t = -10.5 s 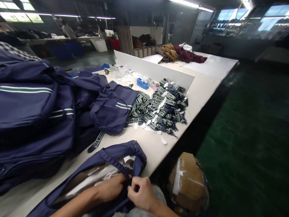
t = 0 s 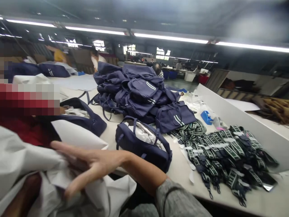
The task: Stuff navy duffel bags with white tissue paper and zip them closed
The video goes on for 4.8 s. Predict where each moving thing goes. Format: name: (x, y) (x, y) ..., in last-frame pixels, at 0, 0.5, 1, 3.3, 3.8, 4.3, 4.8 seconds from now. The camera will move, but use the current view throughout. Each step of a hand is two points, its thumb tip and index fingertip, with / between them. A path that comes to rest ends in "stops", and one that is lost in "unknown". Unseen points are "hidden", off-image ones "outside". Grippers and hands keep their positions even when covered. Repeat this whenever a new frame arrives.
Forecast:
navy duffel bag: (144, 145) (144, 145) (137, 141) hidden (130, 144) stops
large white tissue paper sheet: (59, 178) (152, 101) (156, 103) (129, 128) (128, 130) (143, 132) (144, 134)
right hand: (50, 189)/(57, 140) (152, 91)/(155, 81) (157, 102)/(158, 97) (145, 131)/(143, 127) (139, 134)/(138, 129) (140, 131)/(134, 125) (128, 119)/(134, 116)

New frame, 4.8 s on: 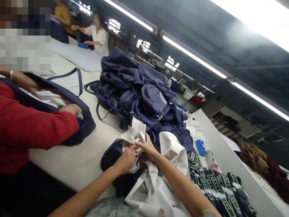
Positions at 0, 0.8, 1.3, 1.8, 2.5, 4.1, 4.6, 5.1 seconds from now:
navy duffel bag: (118, 169) (129, 174) (129, 172) (130, 180) (128, 175) (141, 173) (141, 173) (155, 176)
large white tissue paper sheet: (151, 169) (158, 176) (160, 178) (163, 181) (160, 183) (165, 182) (162, 171) (161, 157)
left hand: (134, 155)/(140, 148) (130, 154)/(132, 146) (124, 159)/(129, 153) (120, 162)/(125, 163) (120, 178)/(127, 177) (174, 150)/(170, 130) unknown
right hand: (137, 142)/(141, 134) (148, 146)/(142, 138) (145, 147)/(141, 146) (137, 172)/(131, 161) (133, 170)/(127, 158) outside/(215, 213) (165, 181)/(168, 172) (168, 195)/(171, 184)

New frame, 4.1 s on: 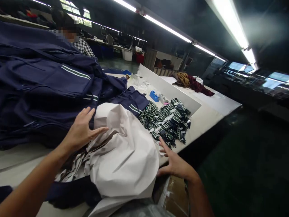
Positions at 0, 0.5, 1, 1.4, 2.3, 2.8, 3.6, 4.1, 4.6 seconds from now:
navy duffel bag: (77, 184) (77, 184) (110, 160) (112, 157) (113, 156) (87, 179) (89, 177) (92, 182) (125, 151)
large white tissue paper sheet: (122, 154) (110, 152) (106, 140) (110, 141) (110, 144) (92, 169) (92, 172) (100, 186) (120, 150)
right hand: (156, 176)/(160, 137) (119, 155)/(120, 145) (129, 159)/(132, 147) (128, 164)/(132, 157) (107, 176)/(93, 183) (105, 199)/(101, 209) (107, 132)/(111, 132) outside/(128, 198) (118, 182)/(122, 179)

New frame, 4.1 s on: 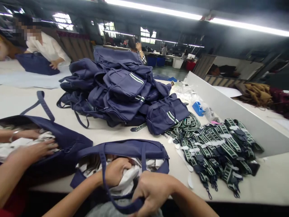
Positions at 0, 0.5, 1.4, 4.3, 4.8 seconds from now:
navy duffel bag: (123, 169) (153, 156) (154, 149) hidden (156, 150)
large white tissue paper sheet: (126, 175) (150, 168) stops
left hand: (128, 177)/(126, 177) (126, 168)/(137, 159) (134, 146)/(135, 148) unknown
right hand: outside/(144, 211) (140, 184)/(143, 183) (139, 149)/(139, 148) (197, 169)/(187, 164) (177, 146)/(170, 142)

